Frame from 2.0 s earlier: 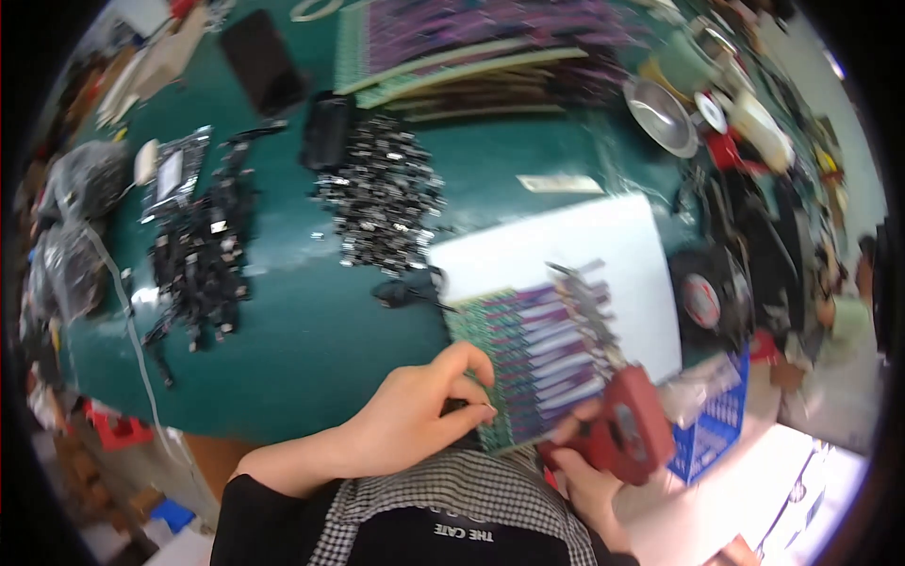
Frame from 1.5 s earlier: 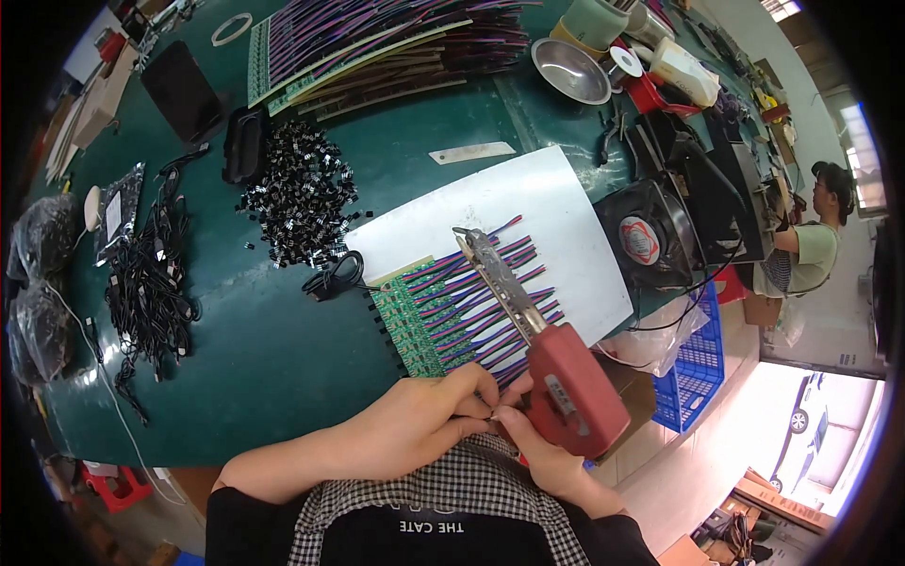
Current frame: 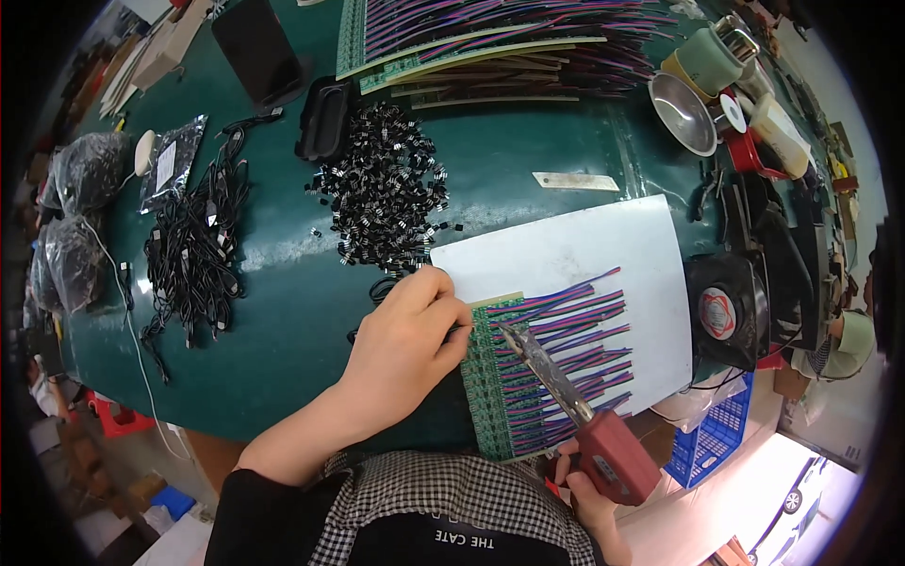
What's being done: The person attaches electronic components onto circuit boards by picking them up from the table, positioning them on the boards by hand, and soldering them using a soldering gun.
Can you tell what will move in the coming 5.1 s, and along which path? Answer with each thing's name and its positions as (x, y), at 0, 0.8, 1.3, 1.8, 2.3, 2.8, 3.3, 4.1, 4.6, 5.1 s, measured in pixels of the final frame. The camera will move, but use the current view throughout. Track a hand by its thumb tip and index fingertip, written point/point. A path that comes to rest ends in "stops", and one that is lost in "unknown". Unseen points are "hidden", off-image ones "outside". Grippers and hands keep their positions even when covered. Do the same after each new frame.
red soldering gun: (601, 439) (588, 440) (604, 437) (598, 440) (586, 446) (614, 439) (631, 421) (633, 423) (633, 436) (622, 440)
coiled black USB cable: (356, 334) (358, 328) (355, 328) (375, 293) (379, 291) (390, 286) (398, 295) stops
coiled black USB cable: hidden hidden hidden hidden hidden hidden hidden (240, 217) (290, 288) (432, 366)
coiled black USB cable: hidden hidden hidden hidden hidden hidden hidden (226, 240) (266, 253) (266, 253)
left hand: (456, 335)/(458, 322) (460, 334)/(462, 322) (460, 332)/(463, 323) (459, 340)/(463, 328) (459, 345)/(458, 338) (458, 347)/(458, 342) (280, 210)/(272, 189) (302, 229)/(293, 226) (321, 284)/(323, 279) (465, 345)/(464, 338)
right hand: (560, 474)/(572, 434) (542, 478)/(553, 450) (561, 478)/(580, 430) (560, 477)/(567, 437) (541, 479)/(554, 452) (563, 479)/(566, 445) (591, 463)/(590, 430) (600, 464)/(607, 427) (605, 477)/(610, 429) (591, 487)/(590, 437)

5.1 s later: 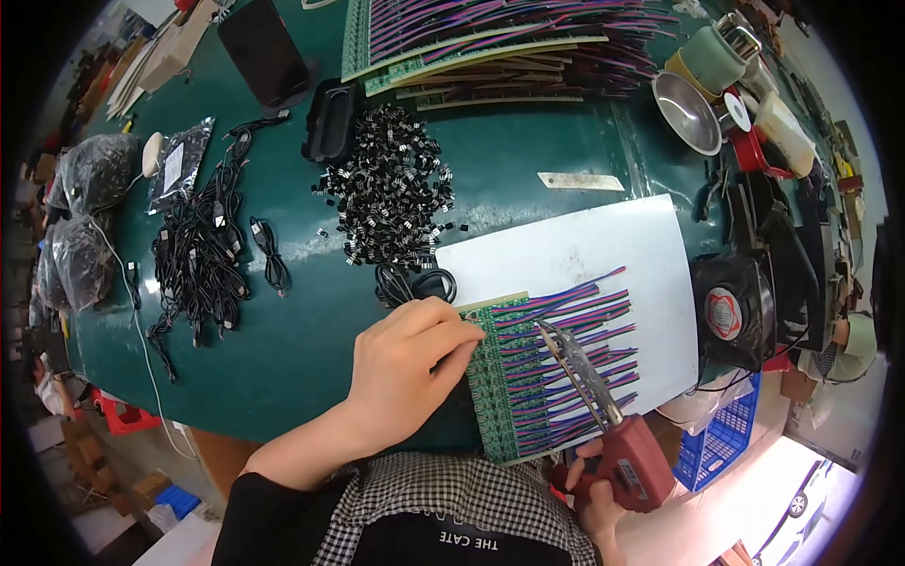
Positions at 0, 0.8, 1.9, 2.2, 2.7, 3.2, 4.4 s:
red soldering gun: (626, 441) (617, 441) (588, 449) (597, 451) (591, 450) (587, 449) (609, 448)
coiled black USB cable: (436, 365) (370, 339) hidden hidden hidden hidden hidden
right hand: (595, 489)/(595, 439) (584, 494)/(581, 442) (545, 493)/(553, 461) (547, 491)/(556, 460) (547, 492)/(556, 460) (542, 490)/(553, 461) (573, 491)/(581, 439)

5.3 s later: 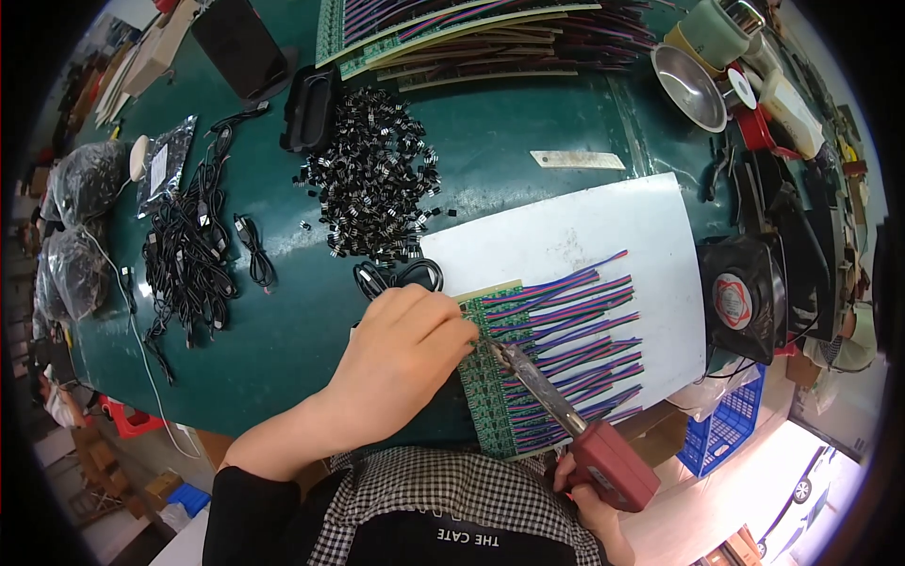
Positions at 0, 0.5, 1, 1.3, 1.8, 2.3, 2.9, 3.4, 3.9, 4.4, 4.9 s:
red soldering gun: (597, 447) (605, 445) (610, 444) (612, 444) (597, 442) (587, 442) (743, 486) (733, 451) (618, 454) (591, 449) (592, 451)
left hand: (453, 353)/(460, 336) (434, 352)/(444, 332) (443, 341)/(451, 330) (436, 349)/(460, 333) (439, 351)/(459, 335) (437, 348)/(456, 335) (436, 357)/(456, 337) (433, 352)/(448, 332) (459, 350)/(468, 336) stops
right hand: (558, 489)/(565, 447) (570, 492)/(574, 445) (571, 493)/(577, 443) (573, 493)/(577, 445) (550, 482)/(564, 439) (540, 486)/(556, 441) (725, 514)/(727, 471) (743, 465)/(746, 437) (573, 498)/(577, 459) (548, 486)/(563, 447) (547, 486)/(567, 438)

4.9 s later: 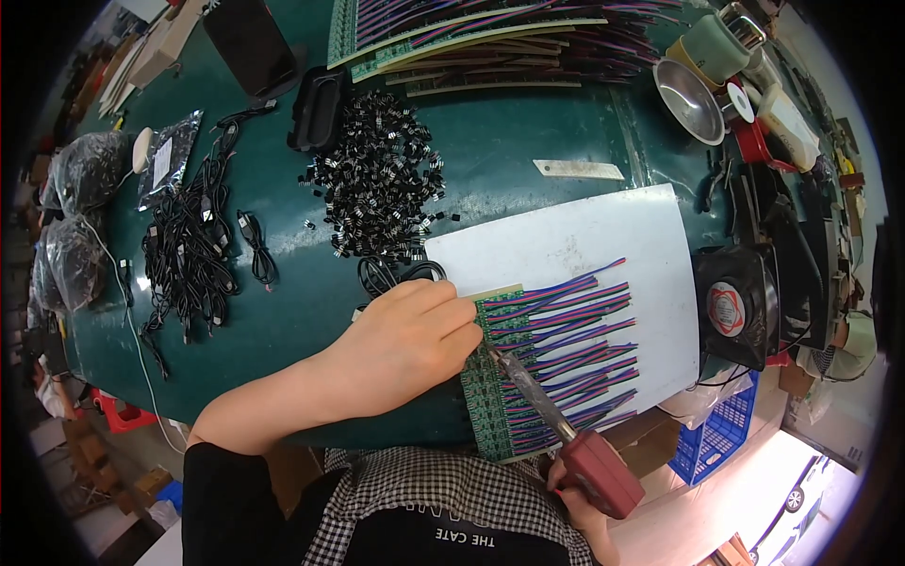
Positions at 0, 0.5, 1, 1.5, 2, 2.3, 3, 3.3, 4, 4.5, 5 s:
red soldering gun: (587, 454) (610, 451) (639, 438) (644, 443) (592, 425) (584, 425) (597, 410) (635, 415) (624, 416) (619, 415) (631, 414)
coiled black USB cable: (363, 310) (360, 310) (377, 317) (394, 325) stops
coiled black USB cable: (257, 249) (257, 249) (257, 249) (258, 271) (523, 458) (528, 461) (523, 456) (496, 452) (492, 441) (485, 442) (484, 435)
left hand: (454, 353)/(448, 347) (454, 350)/(448, 344) (421, 330)/(425, 320) (266, 280)/(272, 267) (524, 468)/(514, 473) (529, 472)/(522, 481) (528, 468)/(513, 474) (528, 466)/(521, 447) (530, 444)/(524, 449) (523, 453)/(520, 446) (518, 445)/(521, 442)
right hand: (541, 489)/(562, 442) (581, 494)/(579, 436) (569, 444)/(562, 387) (600, 462)/(604, 407) (520, 461)/(574, 402) (541, 455)/(578, 424) (528, 458)/(587, 391) (549, 455)/(582, 418) (543, 456)/(637, 394) (537, 454)/(619, 389) (542, 455)/(615, 389)

